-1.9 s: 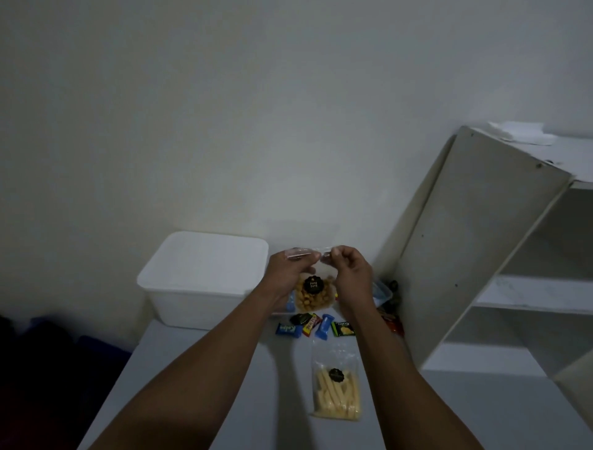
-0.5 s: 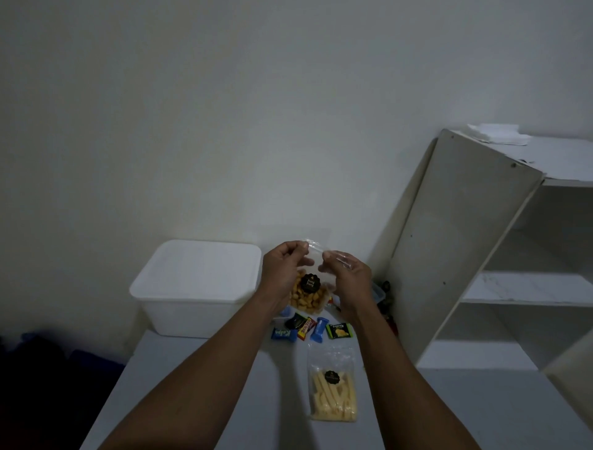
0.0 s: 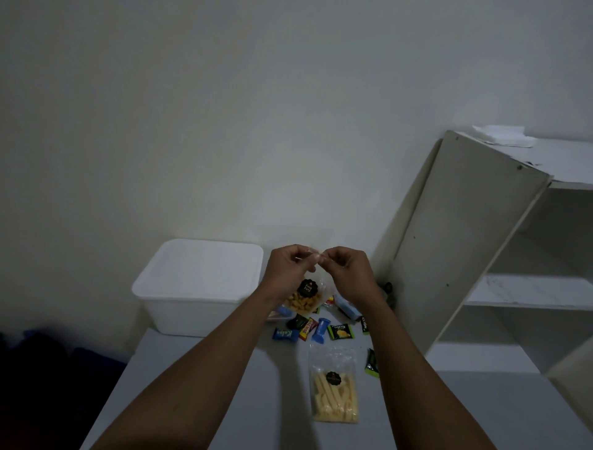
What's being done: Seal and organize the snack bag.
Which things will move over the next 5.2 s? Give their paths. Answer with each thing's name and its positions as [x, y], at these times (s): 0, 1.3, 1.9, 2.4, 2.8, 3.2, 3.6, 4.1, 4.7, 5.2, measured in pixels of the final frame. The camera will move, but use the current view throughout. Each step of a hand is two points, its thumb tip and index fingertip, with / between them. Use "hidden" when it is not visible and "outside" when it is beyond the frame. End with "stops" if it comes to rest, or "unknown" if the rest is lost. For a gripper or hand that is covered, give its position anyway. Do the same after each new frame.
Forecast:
clear bag of small golden snacks: [308, 289] [304, 280] [296, 295] [283, 299] [290, 309] [314, 323] [296, 377] [294, 391] stops
clear tub of light blue packets: [347, 305] [347, 305] [347, 305] [347, 305] [347, 305] [347, 305] [347, 305] [347, 305] [347, 305] [383, 249]
left hand: [316, 255]/[319, 254] [297, 248]/[296, 249] [299, 252]/[305, 259] [275, 254]/[280, 264] [280, 267]/[286, 275] [297, 294]/[295, 292] [293, 376]/[291, 363] [318, 342]/[306, 338] [388, 276]/[382, 268] [390, 277]/[389, 266]
right hand: [318, 256]/[318, 263] [330, 250]/[326, 254] [303, 254]/[306, 267] [297, 275]/[305, 289] [306, 282]/[323, 302] [323, 322]/[325, 322] [317, 373]/[312, 368] [350, 340]/[348, 341] [389, 306]/[385, 301] [392, 295]/[392, 288]

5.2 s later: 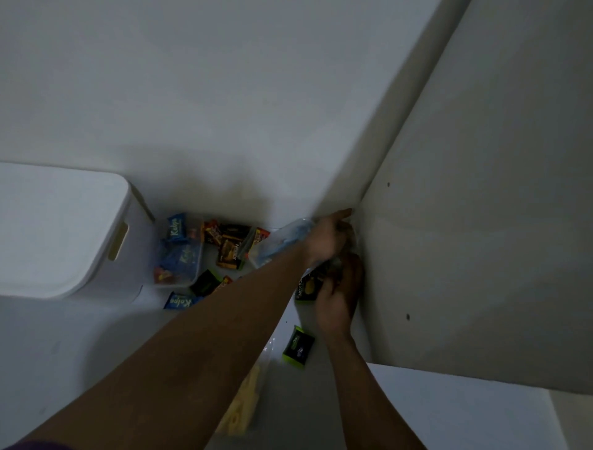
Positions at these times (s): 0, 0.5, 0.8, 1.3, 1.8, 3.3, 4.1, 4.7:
clear bag of dark round snacks: hidden [320, 241] [260, 292] [64, 381] outside outside outside [62, 424]
clear tub of light blue packets: [285, 242] [297, 282] [296, 276] stops
left hand: [341, 238]/[347, 215] [323, 234]/[325, 209] [273, 262]/[268, 228] [64, 267]/[77, 270] outside outside outside [73, 313]/[91, 304]
right hand: [335, 272]/[342, 256] [325, 255]/[331, 234] [268, 264]/[275, 249] [141, 308]/[153, 288] outside/[15, 323] outside [57, 345]/[94, 365] [107, 338]/[97, 355]

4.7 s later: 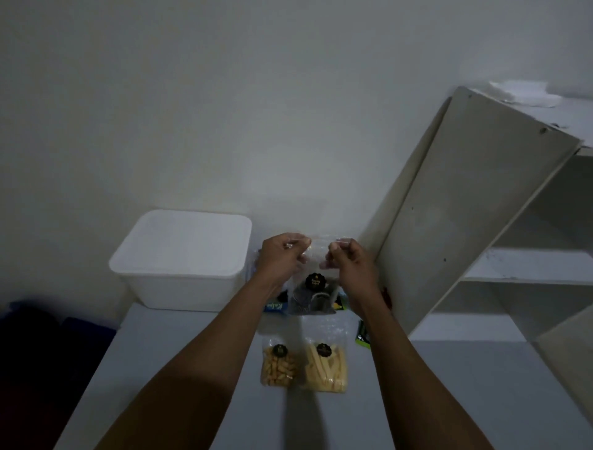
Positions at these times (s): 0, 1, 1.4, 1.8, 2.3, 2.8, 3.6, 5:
clear bag of dark round snacks: [315, 282] [302, 353] stops
clear bag of orange snacks: hidden [329, 269] [329, 269] [328, 269] [330, 258] [323, 270] [299, 275] [296, 272]
left hand: [307, 240]/[307, 241] [304, 307]/[297, 308] [333, 277]/[337, 280] [331, 267]/[322, 279] [335, 262]/[328, 262] [313, 256]/[319, 256] [297, 247]/[283, 233] [299, 233]/[299, 236]
right hand: [331, 243]/[327, 251] [342, 317]/[342, 312] [380, 303]/[374, 308] [372, 283]/[369, 285] [368, 273]/[371, 274] [345, 250]/[347, 245] [323, 240]/[314, 240] [316, 238]/[314, 239]

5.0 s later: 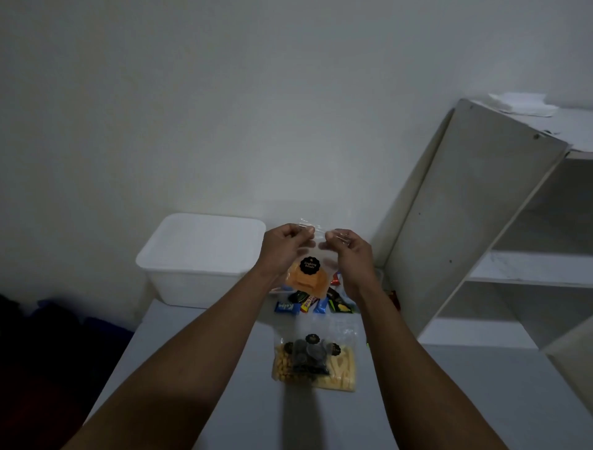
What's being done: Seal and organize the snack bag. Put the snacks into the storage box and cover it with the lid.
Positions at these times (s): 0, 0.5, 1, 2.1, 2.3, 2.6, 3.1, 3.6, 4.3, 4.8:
clear bag of orange snacks: [309, 266] [307, 276] [304, 281] [311, 288] [318, 308] [342, 343] stops
white storage box lid: [204, 242] [204, 242] [204, 242] [204, 242] [204, 242] [204, 242] [204, 242] [204, 242] [204, 233] [201, 231]
left hand: [311, 230]/[312, 232] [313, 234]/[316, 238] [315, 241]/[317, 245] [293, 250]/[298, 254] [302, 292]/[295, 287] [329, 353]/[330, 342] [308, 321]/[300, 312] [246, 276]/[240, 252] [235, 251]/[240, 239] [234, 248]/[236, 236]
right hand: [327, 234]/[326, 235] [326, 243]/[324, 251] [317, 246]/[319, 252] [319, 283]/[318, 281] [325, 319]/[330, 317] [351, 350]/[360, 343] [336, 319]/[338, 315] [243, 296]/[262, 274] [229, 288]/[252, 261] [252, 267]/[246, 252]

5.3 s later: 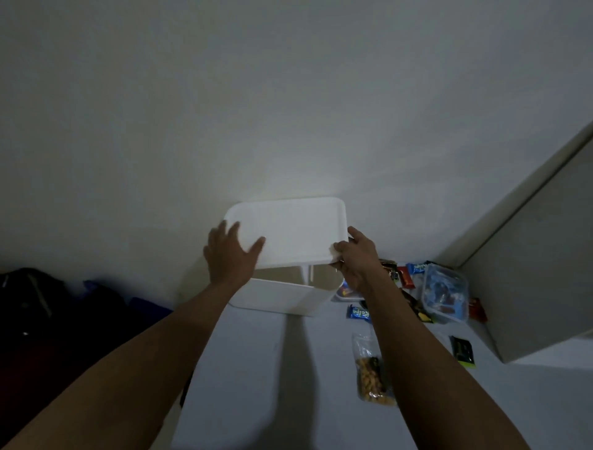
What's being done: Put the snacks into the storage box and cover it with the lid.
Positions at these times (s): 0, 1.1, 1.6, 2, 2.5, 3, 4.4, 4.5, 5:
clear bag of dark round snacks: [399, 372] [399, 372] [399, 372] [399, 372] [399, 372] [399, 372] [414, 310] [405, 291] [321, 237]
clear bag of orange snacks: [438, 363] [438, 363] [438, 363] [438, 363] [438, 363] [438, 363] [450, 304] [448, 289] [352, 229]
white storage box lid: [285, 232] [266, 296] [273, 443] [265, 403] [264, 391] [270, 392] stops
left hand: [262, 238]/[237, 225] [228, 346]/[193, 317] outside outside/[202, 419] [239, 437]/[227, 402] [318, 392]/[301, 368] [435, 313]/[429, 304] [423, 291]/[419, 285] [325, 214]/[329, 226]
right hand: [334, 249]/[346, 232] [305, 366]/[350, 309] outside outside/[332, 420] [294, 449]/[314, 417] [379, 407]/[389, 387] [444, 292]/[442, 296] [441, 272]/[438, 281] [359, 218]/[351, 222]

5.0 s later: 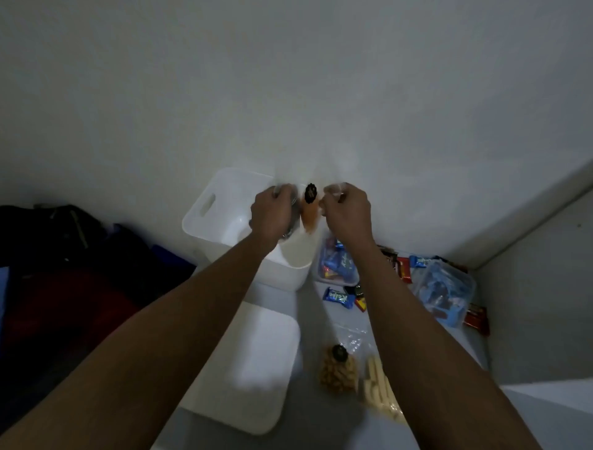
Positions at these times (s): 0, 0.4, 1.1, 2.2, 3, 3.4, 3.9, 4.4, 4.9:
clear bag of small golden snacks: [340, 363] [340, 363] [340, 363] [340, 363] [339, 358] [340, 335] [291, 242] [265, 229] [274, 247]
clear bag of pale yellow sticks: [380, 380] [380, 380] [380, 380] [380, 380] [409, 361] [411, 313] [369, 206] [279, 232] [291, 239]
clear bag of dark round snacks: [290, 212] [280, 221] [295, 231] [299, 235] stops
clear bag of orange snacks: [310, 206] [283, 216] [294, 218] [312, 238] hidden hidden hidden hidden hidden
left hand: [289, 186]/[295, 200] [277, 207]/[282, 207] [294, 241]/[297, 226] [365, 300]/[359, 288] [354, 401]/[328, 345] [353, 348]/[338, 327] [293, 221]/[295, 224] [263, 210]/[268, 220] [280, 231]/[279, 236]
right hand: [327, 195]/[321, 199] [296, 212]/[306, 190] [299, 226]/[307, 220] [399, 332]/[405, 327] [414, 364]/[427, 357] [418, 318]/[427, 313] [392, 194]/[396, 195] [284, 218]/[284, 233] [289, 242]/[305, 221]

